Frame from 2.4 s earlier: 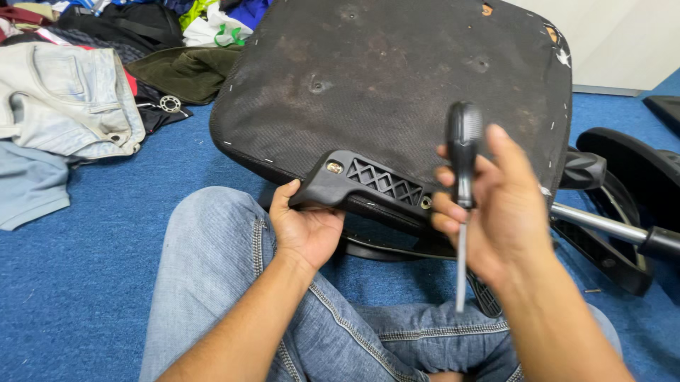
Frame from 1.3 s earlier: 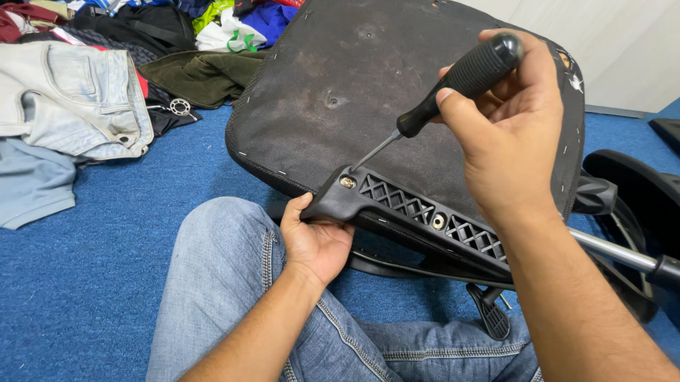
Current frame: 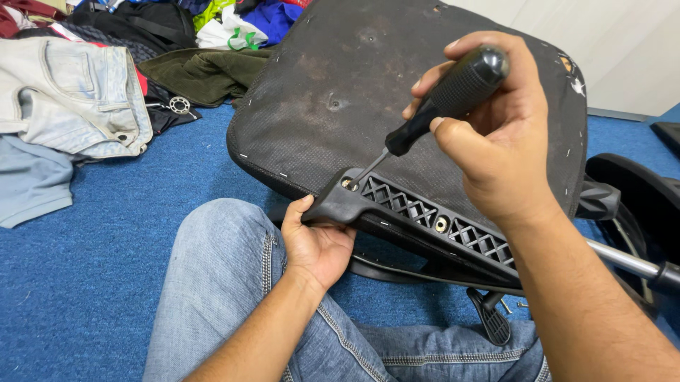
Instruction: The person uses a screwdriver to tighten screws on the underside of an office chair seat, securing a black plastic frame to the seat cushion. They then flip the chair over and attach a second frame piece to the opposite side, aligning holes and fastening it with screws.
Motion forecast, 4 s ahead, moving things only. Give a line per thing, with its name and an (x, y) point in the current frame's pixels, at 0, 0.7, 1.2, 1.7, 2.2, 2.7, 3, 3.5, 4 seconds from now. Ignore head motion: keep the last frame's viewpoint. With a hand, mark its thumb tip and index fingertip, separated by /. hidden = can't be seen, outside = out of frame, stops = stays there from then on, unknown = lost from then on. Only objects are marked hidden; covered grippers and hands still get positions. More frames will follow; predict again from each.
black-handled screwdriver: (425, 120) (424, 115) (422, 118) (420, 117) (410, 111) (387, 113) (389, 114) (392, 119) (403, 121)
black chair seat cushion: (404, 106) (399, 104) (397, 106) (397, 104) (402, 107) (404, 116) (406, 120) (400, 118) (399, 117)
right hand: (443, 125)/(457, 52) (445, 120)/(456, 54) (450, 126)/(453, 47) (449, 126)/(445, 55) (426, 95)/(438, 51) (402, 94)/(396, 59) (393, 73)/(410, 44) (398, 100)/(410, 72) (386, 69)/(434, 71)

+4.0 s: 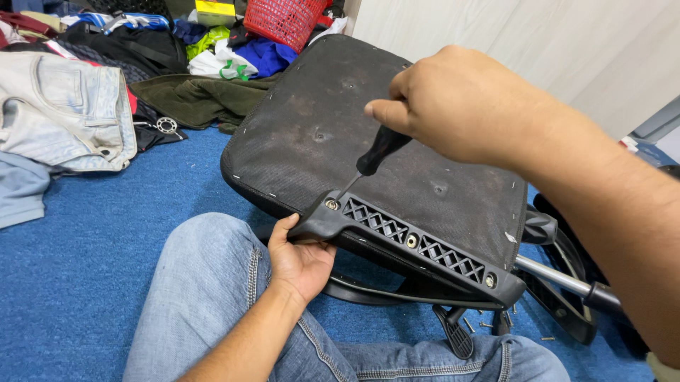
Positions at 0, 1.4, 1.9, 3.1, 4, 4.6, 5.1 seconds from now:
black-handled screwdriver: (379, 151) (366, 154) (358, 147) (359, 145) (376, 151) (367, 149) (365, 147)
right hand: (365, 110)/(403, 113) (362, 146)/(409, 144) (372, 157)/(373, 117) (359, 131)/(407, 126) (384, 123)/(427, 130) (353, 119)/(402, 111) (377, 153)/(369, 112)

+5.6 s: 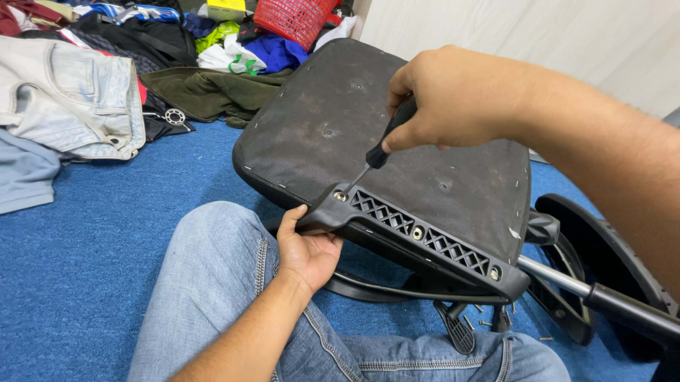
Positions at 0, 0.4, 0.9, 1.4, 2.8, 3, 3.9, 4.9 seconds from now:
black-handled screwdriver: (384, 146) (386, 149) (456, 132) (467, 301) (458, 296) (456, 295) (535, 300) (469, 231)
black chair seat cushion: (387, 145) (388, 145) (391, 151) (400, 154) (406, 158) (408, 159) (413, 157) (420, 165)
black plastic lattice armrest frame: (406, 229) (408, 230) (409, 231) (412, 232) (410, 238) (412, 240) (410, 247) (409, 250)
left hand: (302, 205)/(326, 202) (301, 205)/(327, 200) (304, 207)/(328, 201) (306, 209)/(328, 204) (406, 221)/(393, 229) (409, 226)/(405, 226) (407, 237)/(400, 229) (399, 222)/(408, 232)
right hand: (396, 149)/(408, 123) (397, 148)/(413, 123) (502, 106)/(484, 137) (432, 294)/(428, 283) (468, 260)/(455, 255) (468, 261)/(455, 255) (506, 311)/(479, 295) (449, 254)/(446, 246)

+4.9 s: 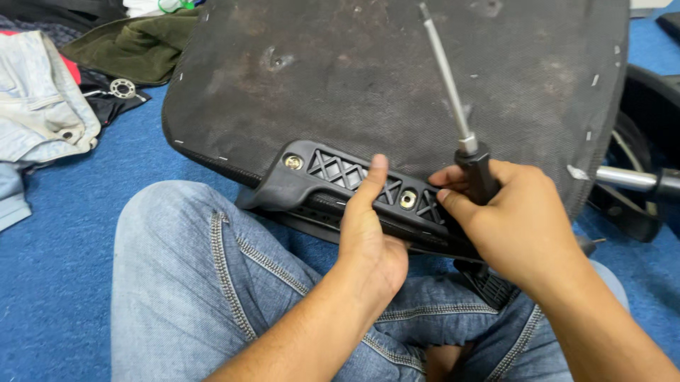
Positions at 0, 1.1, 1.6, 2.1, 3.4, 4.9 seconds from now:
black-handled screwdriver: (472, 159) (626, 111) (662, 248) (627, 256) hidden (650, 252)
black chair seat cushion: (393, 74) (407, 76) (410, 83) (422, 81) (412, 89) (381, 73)
left hand: (376, 164)/(395, 171) (396, 194)/(399, 187) (395, 194)/(396, 182) (400, 188)/(398, 179) (395, 187)/(397, 180) (386, 196)/(382, 185)
right hand: (446, 196)/(442, 184) (547, 142)/(548, 143) (625, 209)/(613, 209) (623, 235)/(613, 263) (502, 180)/(505, 182) (608, 238)/(613, 244)

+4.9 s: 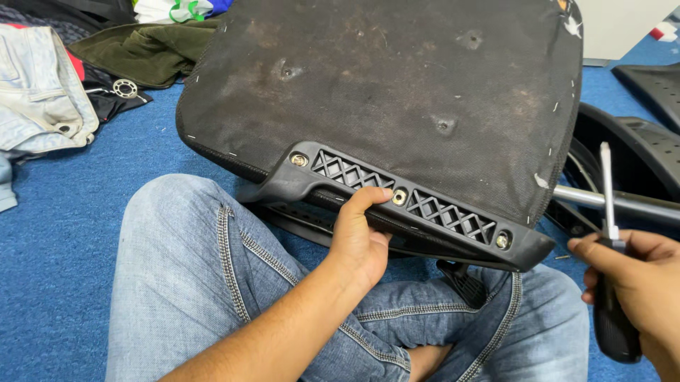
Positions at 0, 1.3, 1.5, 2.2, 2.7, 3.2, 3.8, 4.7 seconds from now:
black-handled screwdriver: (611, 255) (413, 177) (428, 169) (420, 180) (415, 198) (459, 183) (529, 133) (487, 91)
metal screw: (563, 256) (395, 188) (397, 190) (398, 190) (397, 193) (400, 190) stops
right hand: (576, 242)/(581, 248) (385, 197)/(396, 178) (399, 179)/(404, 179) (404, 187)/(412, 175) (403, 213)/(411, 197) (456, 206)/(451, 167) (594, 96)/(606, 87) (540, 43)/outside

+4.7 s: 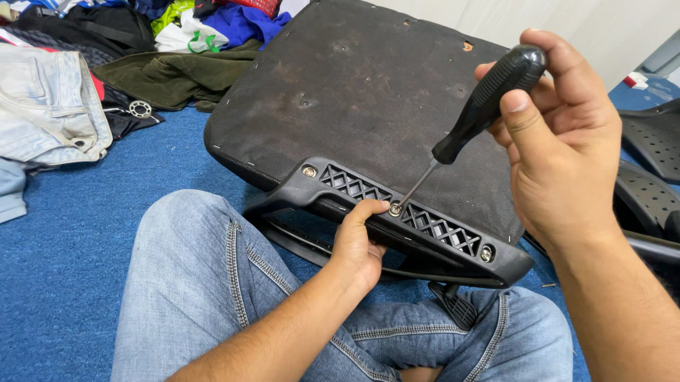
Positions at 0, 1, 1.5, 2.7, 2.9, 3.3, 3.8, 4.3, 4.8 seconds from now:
black-handled screwdriver: (467, 127) (457, 128) (443, 134) (444, 129) (435, 133) (439, 121) (430, 138) (439, 133) (449, 133)
black chair seat cushion: (380, 115) (380, 114) (377, 115) (372, 114) (371, 113) (371, 113) (367, 114) (362, 110) (361, 111)
right hand: (507, 93)/(527, 43) (504, 99)/(483, 55) (476, 98)/(465, 62) (453, 127)/(453, 90) (438, 110)/(467, 89) (445, 103)/(439, 60) (434, 140)/(441, 112) (466, 126)/(464, 92) (456, 145)/(492, 102)

